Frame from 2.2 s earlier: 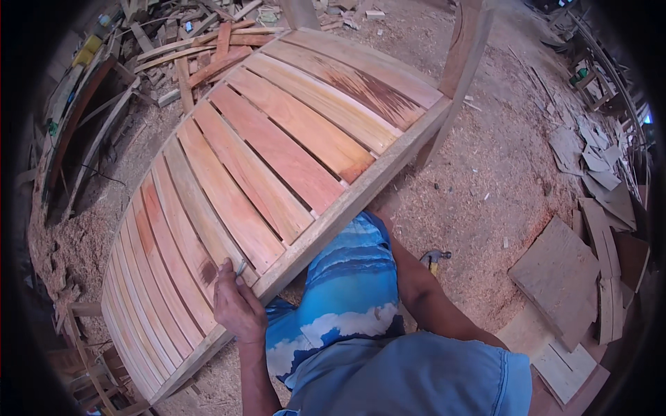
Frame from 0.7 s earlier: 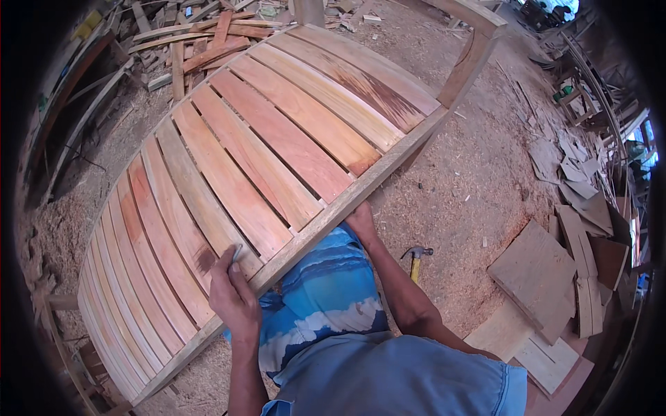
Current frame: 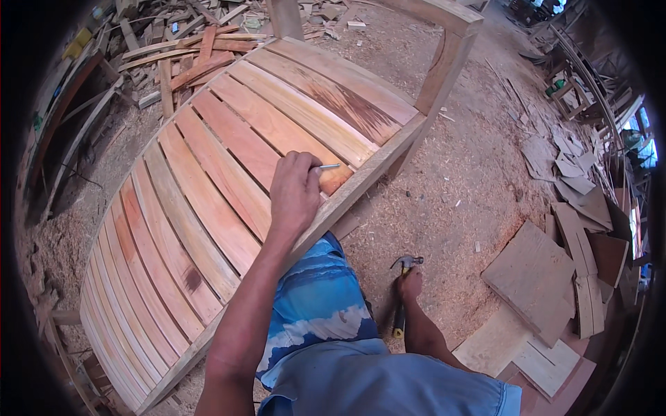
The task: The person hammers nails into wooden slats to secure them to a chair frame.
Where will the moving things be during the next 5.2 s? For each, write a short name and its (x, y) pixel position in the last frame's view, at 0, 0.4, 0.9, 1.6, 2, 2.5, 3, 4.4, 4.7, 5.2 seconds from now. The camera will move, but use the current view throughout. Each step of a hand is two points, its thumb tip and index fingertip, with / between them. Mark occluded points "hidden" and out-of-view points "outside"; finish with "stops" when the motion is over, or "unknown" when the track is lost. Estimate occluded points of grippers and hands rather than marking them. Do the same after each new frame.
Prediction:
claw hammer with yellow and black handle: (403, 289) (417, 281) (539, 208) (395, 195) (394, 203) (617, 229) (508, 193) (477, 223) (370, 232) (589, 269)
large steel nail used as a punch: (326, 167) (330, 174) (335, 172) (337, 174) (318, 184) (331, 182) (327, 181) (308, 203) (311, 203) (297, 213)
left hand: (317, 168)/(316, 165) (320, 175)/(320, 171) (323, 174)/(325, 171) (325, 174)/(324, 171) (310, 187)/(309, 184) (320, 185)/(321, 182) (315, 186)/(315, 184) (299, 208)/(300, 204) (300, 210)/(299, 204) (288, 217)/(287, 214)
right hand: (400, 274)/(412, 268) (411, 252)/(410, 251) (529, 183)/(526, 118) (394, 192)/(398, 152) (390, 202)/(399, 162) unknown

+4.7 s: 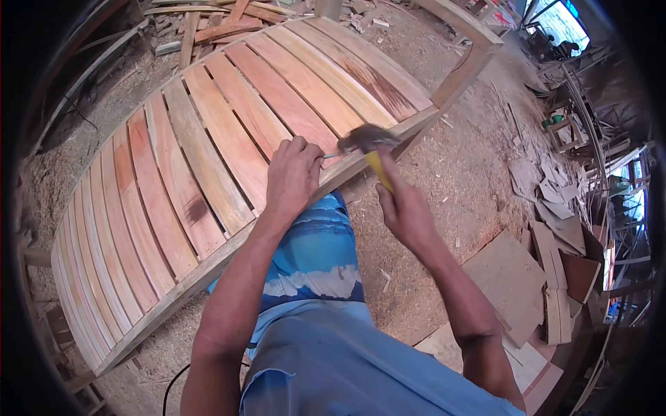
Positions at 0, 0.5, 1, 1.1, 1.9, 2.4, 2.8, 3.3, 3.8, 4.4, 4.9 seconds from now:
claw hammer with yellow and black handle: (387, 184) (570, 172) (381, 186) (412, 175) (582, 182) (509, 163) (411, 139) (405, 133) stops
large steel nail used as a punch: (331, 156) (316, 163) (320, 162) (319, 163) (320, 161) (324, 159) (322, 166) (217, 214) (224, 214) (226, 214) (231, 212)
left hand: (319, 161)/(320, 156) (307, 165)/(307, 162) (309, 165)/(309, 161) (308, 164)/(308, 161) (311, 164)/(310, 161) (312, 162)/(313, 158) (303, 176)/(303, 169) (211, 225)/(208, 219) (216, 222)/(215, 219) (218, 225)/(216, 216) (225, 227)/(221, 215)
right hand: (384, 190)/(380, 159) (587, 178)/(601, 128) (379, 195)/(379, 151) (405, 179)/(423, 134) (610, 177)/(605, 130) (463, 165)/(506, 125) (406, 153)/(403, 122) (392, 176)/(394, 164) (331, 190)/(335, 175) (303, 219)/(303, 208) (305, 217)/(304, 207)

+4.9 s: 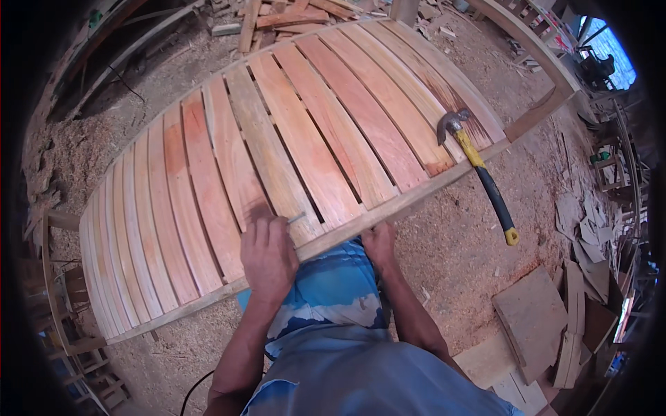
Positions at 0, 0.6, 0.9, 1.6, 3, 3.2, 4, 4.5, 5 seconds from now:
claw hammer with yellow and black handle: (477, 162) (477, 162) (477, 162) (459, 232) (452, 226) (579, 250) (560, 242) (458, 196) (445, 171)
large steel nail used as a punch: (295, 218) (294, 218) (296, 218) (372, 192) (372, 198) (367, 196) (369, 197) (355, 188) (325, 188)
left hand: (285, 233)/(284, 221) (282, 230)/(284, 220) (284, 229)/(286, 219) (360, 196)/(362, 191) (358, 199)/(360, 192) (355, 198)/(357, 193) (356, 198)/(359, 194) (344, 191)/(345, 185) (310, 187)/(313, 179)
right hand: (361, 228)/(361, 217) (361, 228)/(361, 218) (426, 225)/(438, 208) (446, 238)/(457, 214) (447, 238)/(469, 191) (577, 275)/(617, 220) (540, 265)/(600, 209) (453, 215)/(459, 174) (421, 173)/(436, 149)

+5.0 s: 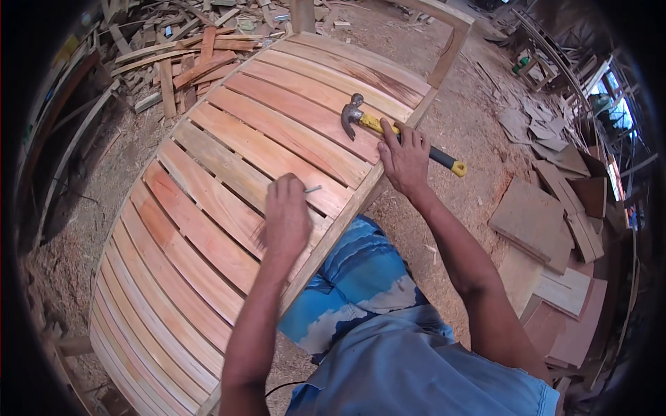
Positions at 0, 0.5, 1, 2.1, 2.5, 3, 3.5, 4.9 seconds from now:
claw hammer with yellow and black handle: (399, 134) (399, 132) (392, 137) (392, 137) (392, 137) (392, 137) (392, 137) (407, 193)
large steel nail used as a punch: (311, 190) (256, 183) (246, 183) (255, 278) (256, 277) (256, 273) (257, 272) (272, 232)
left hand: (298, 196)/(298, 187) (246, 190)/(246, 182) (239, 190)/(240, 181) (254, 284)/(239, 270) (257, 285)/(241, 273) (256, 281)/(239, 265) (257, 281)/(238, 266) (266, 244)/(263, 239)
right hand: (381, 144)/(384, 119) (379, 140)/(382, 115) (379, 211)/(385, 197) (338, 210)/(337, 191) (342, 203)/(342, 185) (323, 226)/(321, 207) (313, 255)/(306, 243) (408, 216)/(409, 155)

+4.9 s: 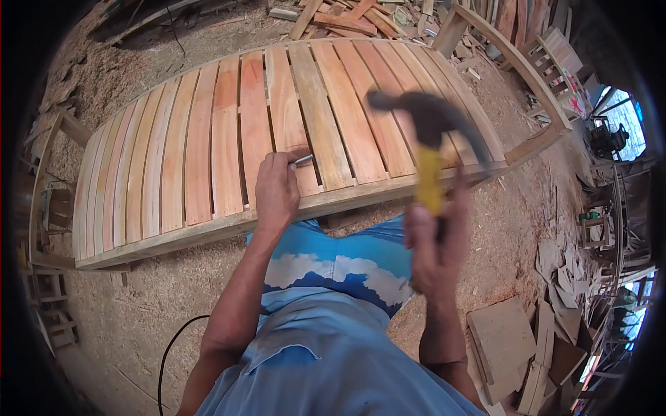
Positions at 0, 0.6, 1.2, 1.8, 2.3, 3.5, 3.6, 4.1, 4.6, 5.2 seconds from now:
claw hammer with yellow and black handle: (429, 198) (485, 200) (515, 198) (419, 206) (412, 219) (534, 210) (494, 212) (498, 211) (458, 199) (426, 215)
large steel nail used as a punch: (303, 159) (310, 162) (324, 184) (324, 187) (328, 185) (336, 181) (335, 181) (333, 153) (355, 176) (359, 173)
left hand: (291, 165)/(292, 159) (299, 170)/(300, 163) (310, 185)/(314, 179) (311, 188)/(316, 181) (316, 184)/(318, 180) (322, 183)/(325, 178) (323, 185)/(326, 180) (323, 157)/(323, 151) (343, 174)/(344, 170) (347, 178)/(349, 173)
right hand: (417, 210)/(450, 163) (426, 210)/(467, 157) (512, 210)/(549, 159) (395, 222)/(412, 169) (406, 229)/(426, 189) (474, 208)/(508, 165) (456, 224)/(497, 190) (480, 220)/(527, 177) (452, 206)/(478, 165) (418, 233)/(440, 192)

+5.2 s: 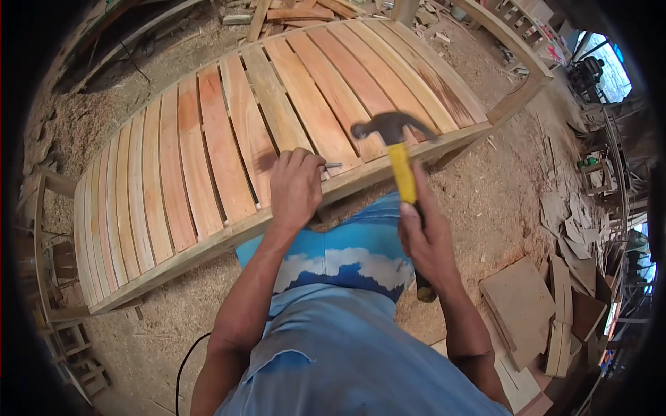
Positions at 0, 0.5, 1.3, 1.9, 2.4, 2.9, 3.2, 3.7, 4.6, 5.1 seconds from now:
claw hammer with yellow and black handle: (407, 194) (622, 210) (540, 213) (585, 211) (420, 163) (426, 140) stops
large steel nail used as a punch: (331, 165) (341, 164) (342, 164) (331, 169) (305, 162) (206, 193) (201, 199) (204, 198) (205, 189) (204, 192)
left hand: (320, 173)/(321, 168) (330, 165)/(331, 162) (330, 167)/(331, 163) (318, 173)/(321, 167) (295, 168)/(295, 162) (201, 201)/(199, 199) (197, 204)/(195, 204) (200, 202)/(197, 201) (199, 195)/(198, 196) (199, 196)/(198, 197)

